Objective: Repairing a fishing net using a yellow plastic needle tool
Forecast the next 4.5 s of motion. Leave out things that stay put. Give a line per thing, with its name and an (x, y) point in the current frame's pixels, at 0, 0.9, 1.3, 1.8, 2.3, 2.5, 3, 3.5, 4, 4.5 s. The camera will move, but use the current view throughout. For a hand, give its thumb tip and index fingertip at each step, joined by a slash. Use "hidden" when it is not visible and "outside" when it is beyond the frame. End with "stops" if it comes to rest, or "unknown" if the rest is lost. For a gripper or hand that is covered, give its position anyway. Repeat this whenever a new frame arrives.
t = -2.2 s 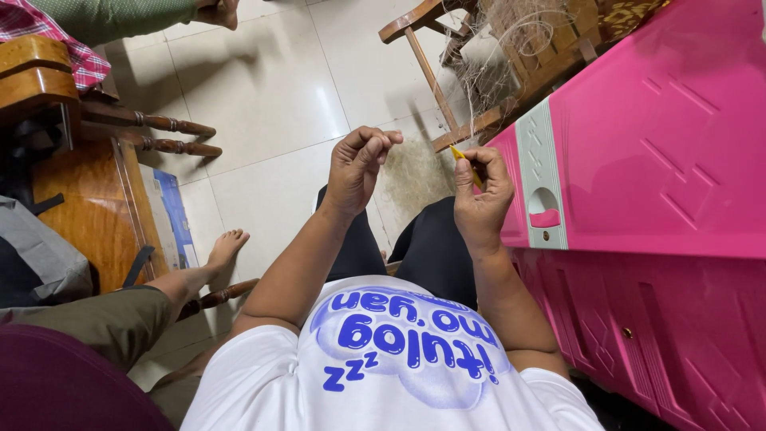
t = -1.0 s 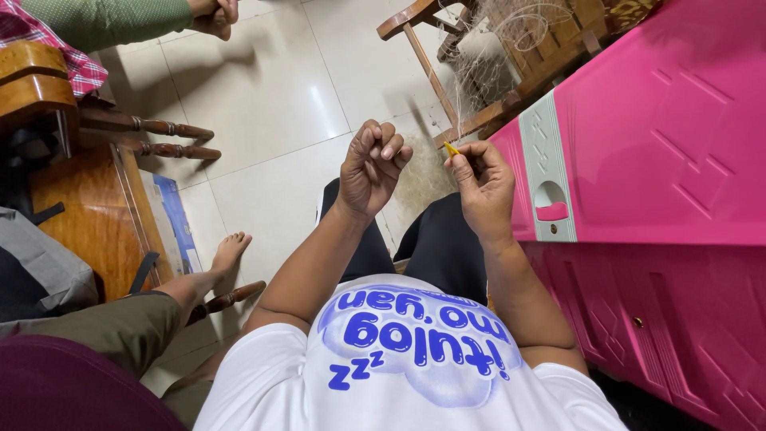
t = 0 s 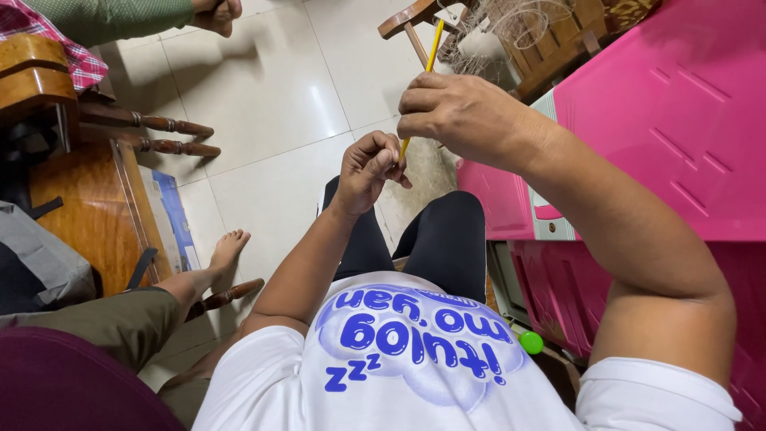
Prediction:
yellow plastic netting needle: (421, 91) (364, 149) (375, 98) (380, 90) (406, 83) (401, 85) (407, 81) (421, 57) (429, 75) (415, 58)
left hand: (390, 154)/(394, 160) (392, 147)/(390, 143) (380, 151)/(383, 162) (392, 150)/(394, 154) (396, 155)/(401, 140) (415, 171)/(405, 140) (399, 156)/(407, 147) (389, 151)/(396, 125) (401, 140)/(403, 135) (405, 141)/(404, 138)
right hand: (424, 120)/(412, 134) (337, 175)/(341, 164) (352, 102)/(368, 101) (360, 95)/(377, 91) (387, 93)/(406, 84) (386, 93)/(403, 89) (388, 92)/(404, 83) (404, 68)/(424, 52) (399, 65)/(419, 55) (394, 66)/(414, 56)

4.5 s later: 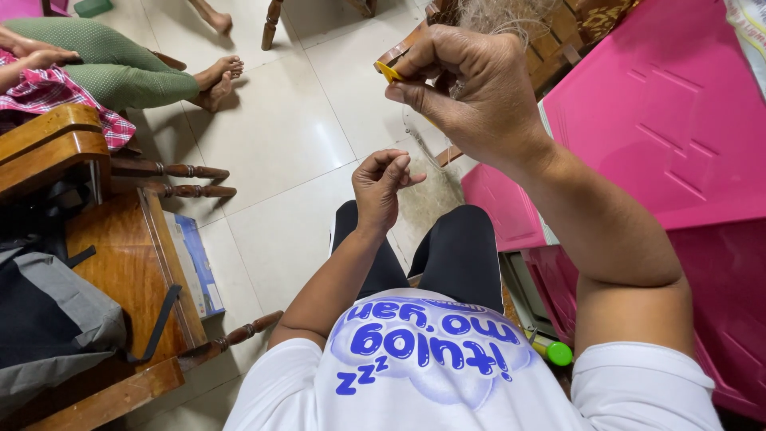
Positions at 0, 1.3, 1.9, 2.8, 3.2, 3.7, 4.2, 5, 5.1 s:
yellow plastic netting needle: (401, 81) (496, 212) (450, 153) (453, 137) (454, 135) (449, 139) (444, 136) (404, 149) (401, 152)
right hand: (384, 90)/(400, 79) (452, 204)/(445, 187) (433, 148)/(420, 145) (440, 137)/(424, 141) (439, 135)/(424, 141) (437, 137)/(422, 141) (430, 137)/(417, 141) (381, 164)/(384, 150) (381, 164)/(377, 153)

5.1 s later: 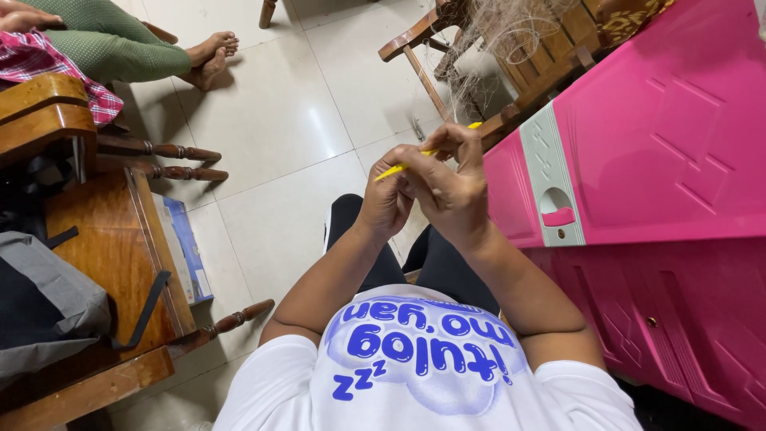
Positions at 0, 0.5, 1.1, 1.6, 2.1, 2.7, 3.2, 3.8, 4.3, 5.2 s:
yellow plastic netting needle: (429, 152) (457, 210) (440, 271) (507, 256) (530, 243) (457, 252) (435, 257) (455, 137) (430, 149) (499, 141)
left hand: (414, 163)/(416, 155) (407, 150)/(409, 149) (406, 157)/(405, 158) (391, 158)/(406, 152) (397, 155)/(400, 158) (380, 146)/(387, 153) (390, 154)/(376, 155) (389, 160)/(378, 159) (388, 165)/(380, 159) (400, 166)/(386, 164)
right hand: (406, 163)/(403, 152) (441, 215)/(453, 186) (412, 286)/(381, 267) (472, 234)/(464, 221) (488, 220)/(479, 207) (422, 260)/(401, 247) (404, 279)/(384, 244) (424, 141)/(420, 143) (414, 145)/(417, 145) (494, 147)/(494, 137)

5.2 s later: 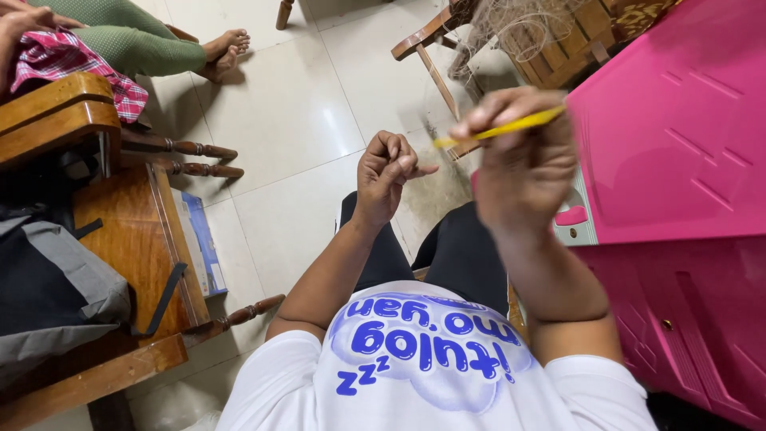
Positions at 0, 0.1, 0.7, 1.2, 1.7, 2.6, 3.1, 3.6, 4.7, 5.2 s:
yellow plastic netting needle: (503, 128) (557, 84) (468, 129) (446, 145) (493, 148) (460, 238) (448, 237) (446, 278) (617, 313) (590, 271)
left hand: (409, 159)/(395, 158) (403, 160)/(390, 159) (398, 153)/(394, 156) (414, 147)/(415, 147) (407, 140)/(421, 149) (414, 147)/(422, 161) (378, 143)/(416, 153) (411, 154)/(415, 149) (448, 198)/(411, 123) (378, 174)/(324, 104)
right hand: (498, 134)/(499, 125) (560, 96)/(571, 86) (428, 136)/(430, 142) (417, 151)/(410, 151) (452, 147)/(449, 137) (446, 256)/(460, 252) (423, 239)/(415, 217) (407, 271)/(399, 268) (552, 318)/(545, 288) (529, 266)/(524, 244)

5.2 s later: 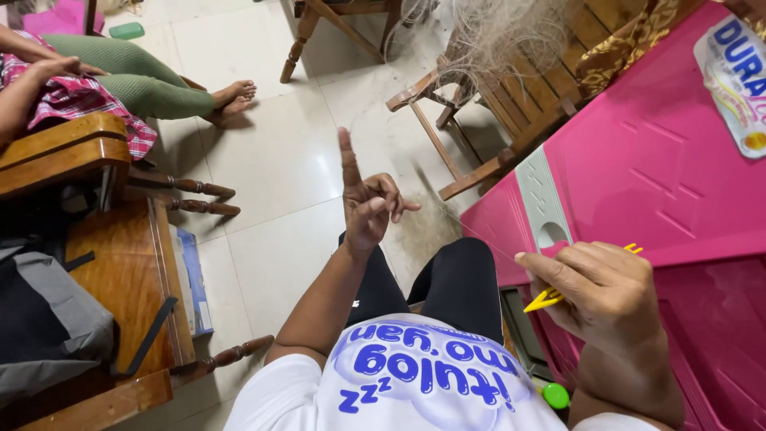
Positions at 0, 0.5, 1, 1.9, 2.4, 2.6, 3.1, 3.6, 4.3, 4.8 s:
yellow plastic netting needle: (582, 280) (504, 192) (486, 140) (472, 141) (325, 280) (330, 295) (343, 314) (384, 316) (434, 173) (432, 171)
left hand: (387, 198)/(339, 136) (406, 216)/(348, 149) (412, 211)/(360, 149) (409, 211)/(352, 153) (403, 194)/(358, 144) (399, 186)/(354, 143) (388, 174)/(358, 135) (378, 150)/(362, 131) (347, 171)/(352, 129) (354, 176)/(358, 133)
right hand: (528, 278)/(522, 258) (530, 189)/(478, 150) (468, 133)/(464, 154) (422, 142)/(425, 151) (298, 308)/(304, 309) (295, 328)/(298, 326) (318, 358)/(315, 349) (389, 378)/(393, 375) (426, 169)/(418, 162) (423, 169)/(418, 165)

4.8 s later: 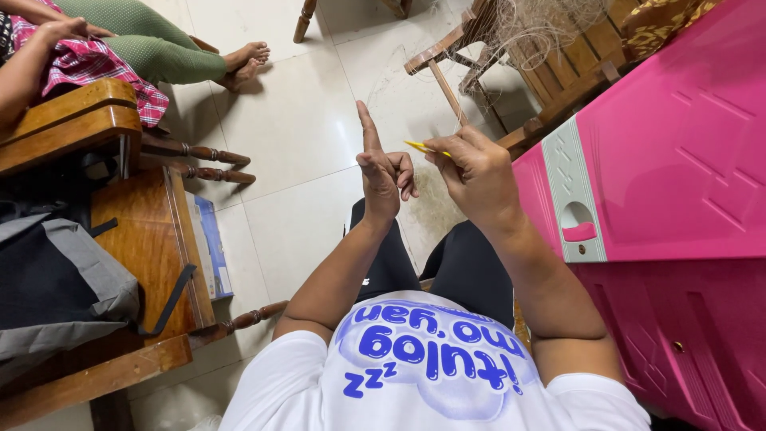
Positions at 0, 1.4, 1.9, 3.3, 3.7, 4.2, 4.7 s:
yellow plastic netting needle: (440, 152) (452, 249) (449, 263) (413, 257) (408, 256) (410, 269) (412, 256)
left hand: (356, 158)/(363, 107) (387, 158)/(377, 106) (391, 144)/(358, 102) (407, 175)/(370, 117) (414, 182)/(413, 155) (428, 202)/(425, 191) (435, 190)/(444, 166)
right hand: (431, 149)/(426, 146) (414, 236)/(424, 199) (411, 253)/(413, 211) (366, 265)/(358, 251) (361, 264)/(344, 240) (363, 281)/(346, 258) (361, 270)/(354, 253)

